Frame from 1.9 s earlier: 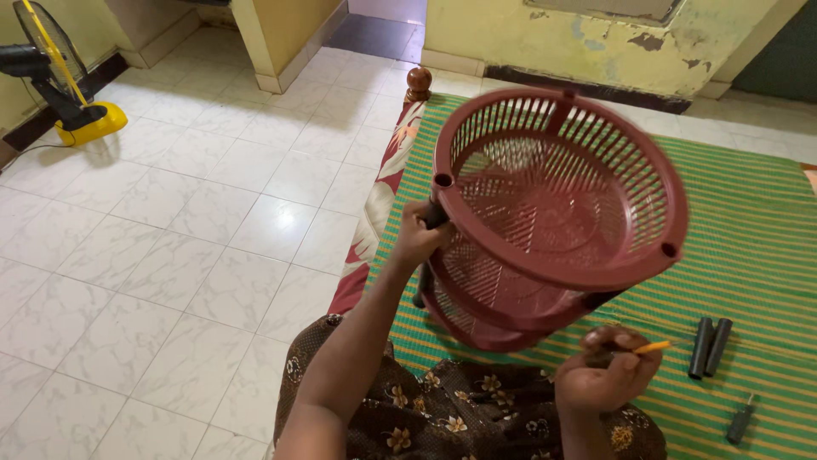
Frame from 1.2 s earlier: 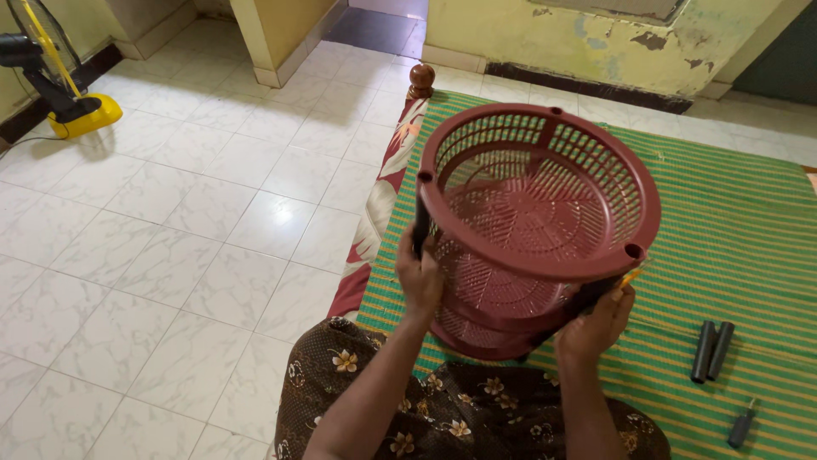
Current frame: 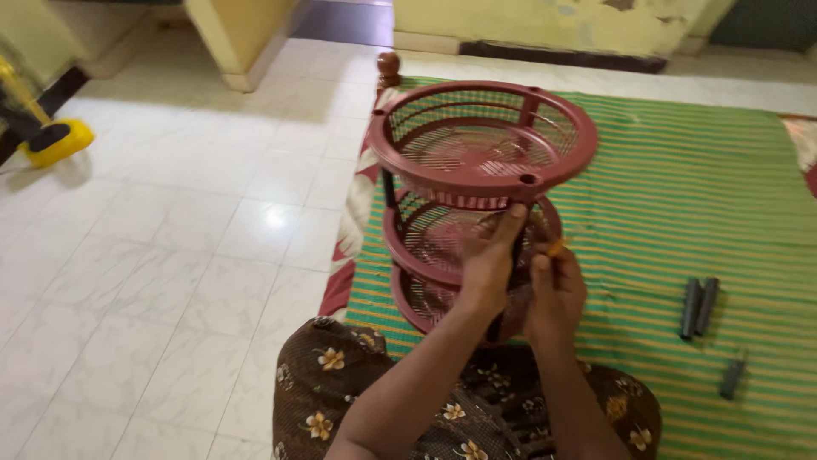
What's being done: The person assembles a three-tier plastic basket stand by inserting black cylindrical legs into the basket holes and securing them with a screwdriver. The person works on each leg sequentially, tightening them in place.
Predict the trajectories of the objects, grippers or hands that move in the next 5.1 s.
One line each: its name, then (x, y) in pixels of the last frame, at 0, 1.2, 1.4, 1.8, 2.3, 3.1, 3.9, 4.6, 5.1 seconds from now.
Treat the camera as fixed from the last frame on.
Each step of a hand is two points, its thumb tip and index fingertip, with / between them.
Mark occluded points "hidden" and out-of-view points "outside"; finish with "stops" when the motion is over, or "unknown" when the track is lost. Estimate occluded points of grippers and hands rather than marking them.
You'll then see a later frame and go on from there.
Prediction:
maroon tiered basket stand with black legs: (457, 256) (458, 250) (458, 255) (468, 251) (458, 259) (431, 247) (447, 236) (449, 278) (449, 278)
yellow screwdriver: (553, 250) (534, 254) (537, 254) (535, 262) (537, 248) (511, 259) (551, 196) (589, 240) (559, 246)
black cylindrical leg: (518, 243) (523, 249) (525, 253) (529, 257) (527, 259) hidden (484, 263) (468, 272) (468, 272)
left hand: (519, 209)/(530, 216) (525, 222)/(535, 246) (525, 229)/(538, 246) (521, 230)/(534, 245) (521, 235)/(533, 250) (495, 242)/(501, 259) (490, 262)/(488, 278) (406, 198)/(389, 176) (415, 195)/(385, 171)
right hand: (543, 253)/(543, 240) (534, 272)/(540, 241) (534, 272)/(544, 240) (535, 280)/(544, 245) (539, 271)/(548, 236) (515, 275)/(509, 250) (561, 211)/(553, 170) (582, 251)/(572, 247) (553, 254)/(542, 246)

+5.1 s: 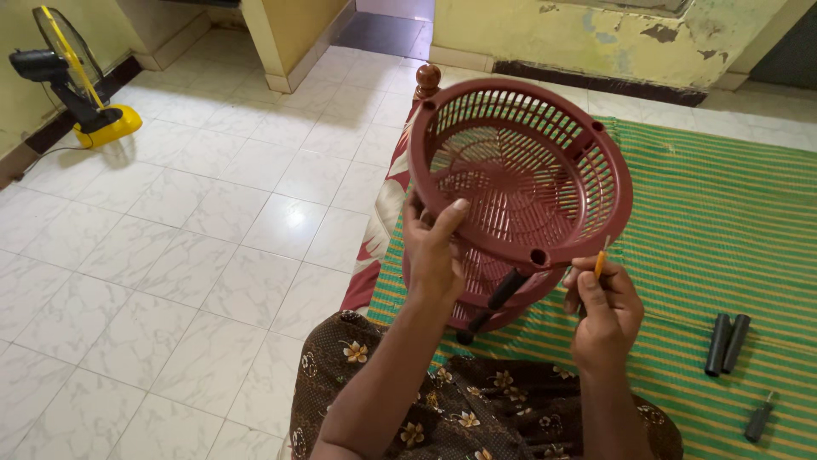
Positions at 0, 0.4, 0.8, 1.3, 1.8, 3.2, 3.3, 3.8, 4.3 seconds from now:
maroon plastic basket tier: (520, 175) (507, 138) (527, 146) outside outside outside stops
maroon tiered basket stand with black legs: (485, 287) (485, 287) (485, 287) (485, 287) (485, 287) (485, 287) (485, 287) (485, 287) (446, 241)
yellow screwdriver: (597, 268) (627, 279) (657, 265) outside outside outside outside (663, 318) (492, 284)
black cylindrical leg: (507, 287) (507, 287) (507, 287) (507, 287) (507, 287) (507, 287) (507, 287) (507, 287) (470, 291)
left hand: (457, 207)/(427, 182) (421, 224)/(400, 191) (465, 255)/(415, 202) (670, 341)/(662, 277) outside (769, 459)/(761, 416) (740, 429)/(738, 394) (525, 344)/(533, 337) (469, 318)/(459, 282)
right hand: (591, 276)/(579, 267) (617, 275)/(611, 263) (621, 260)/(615, 253) outside outside outside outside (638, 342)/(633, 310) (499, 307)/(498, 279)

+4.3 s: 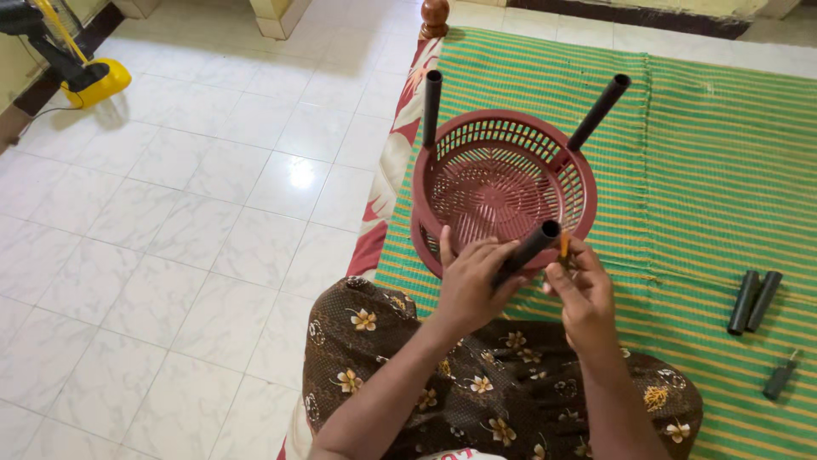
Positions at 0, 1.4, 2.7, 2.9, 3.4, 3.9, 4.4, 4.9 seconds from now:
maroon tiered basket stand with black legs: (503, 198) (476, 161) (524, 192) stops
yellow screwdriver: (564, 249) (769, 348) stops
black cylindrical leg: (527, 250) (508, 221) (530, 246) (545, 239) (545, 239) (544, 243) (554, 245) (547, 233)
black cylindrical leg: (431, 109) (444, 82) (416, 78) stops
left hand: (525, 277)/(514, 240) (506, 246)/(496, 230) (530, 261)/(520, 246) stops
right hand: (555, 264)/(554, 234) (617, 241)/(587, 202) (562, 211)/(549, 220) (572, 227)/(557, 221) (582, 203)/(564, 227) (564, 214)/(556, 236) (557, 237)/(547, 236) (530, 228)/(535, 230)

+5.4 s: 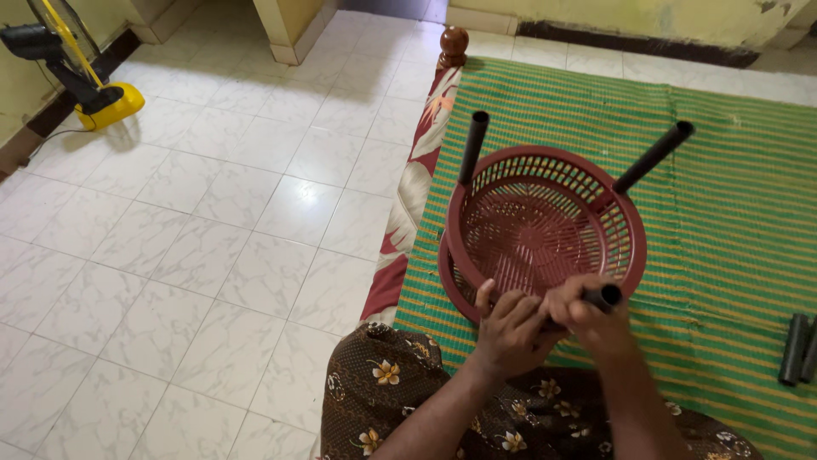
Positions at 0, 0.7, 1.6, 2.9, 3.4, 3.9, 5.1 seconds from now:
maroon tiered basket stand with black legs: (544, 235) (543, 220) (537, 226) (530, 228) stops
black cylindrical leg: (586, 304) (579, 283) (586, 288) (573, 287) (578, 286) stops
left hand: (562, 325)/(549, 309) (559, 309)/(547, 290) (564, 311)/(546, 293) (558, 308)/(542, 299) (551, 304)/(545, 289) stops
right hand: (581, 301)/(582, 311) (603, 268)/(579, 278) (601, 297)/(593, 293) (557, 294)/(560, 299) (551, 268)/(562, 281) (562, 290)/(586, 273) (569, 286)/(574, 281)

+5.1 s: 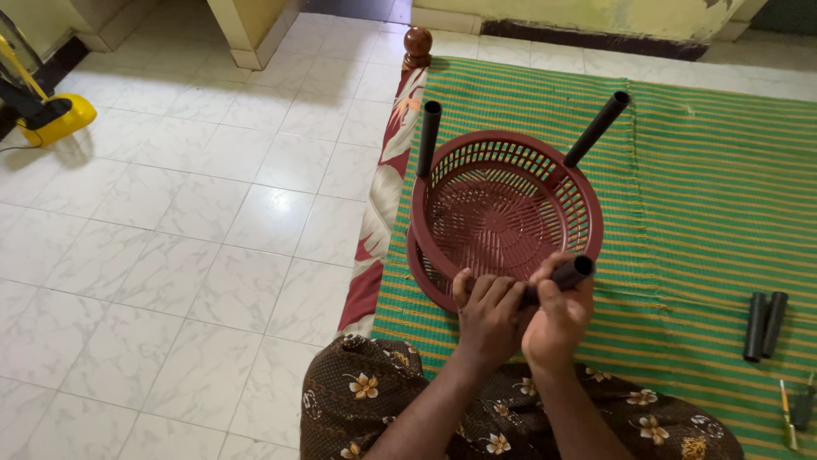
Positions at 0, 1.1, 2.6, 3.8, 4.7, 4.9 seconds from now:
black cylindrical leg: (558, 279) (561, 278) (546, 287) (535, 292) (616, 316) (591, 300)
right hand: (546, 284)/(551, 278) (608, 304)/(554, 274) (603, 244)/(545, 293) (586, 284)/(534, 289) (676, 275)/(609, 334) (662, 300)/(582, 294)

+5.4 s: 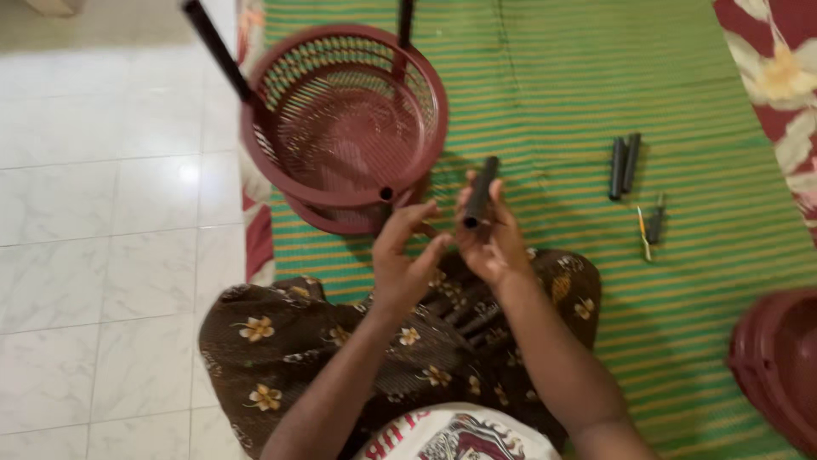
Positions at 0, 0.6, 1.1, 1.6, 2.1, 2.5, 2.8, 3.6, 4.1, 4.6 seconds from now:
maroon tiered basket stand with black legs: (346, 125) (346, 125) (346, 125) (346, 125) (346, 125) (357, 141) (358, 131) (383, 130) (358, 123) (361, 127)
black cylindrical leg: (480, 193) (500, 171) (574, 195) (612, 166) stops
black cylindrical leg: (217, 50) (217, 50) (217, 50) (217, 50) (217, 50) (221, 68) (225, 70) (302, 167) (258, 140) (252, 147)
left hand: (449, 240)/(436, 206) (491, 221)/(489, 206) (589, 228)/(582, 206) (545, 204)/(542, 176) (221, 156)/(204, 142) (256, 151)/(252, 127) (257, 169)/(232, 147) (312, 183)/(303, 164) (308, 165)/(282, 150) (306, 171)/(286, 152)
right hand: (505, 187)/(475, 179) (514, 200)/(507, 173) (586, 215)/(593, 199) (598, 189)/(601, 175) (393, 189)/(397, 153) (346, 233)/(321, 189) (389, 200)/(384, 195) (284, 193)/(272, 104) (258, 125)/(255, 149) (233, 166)/(259, 169)

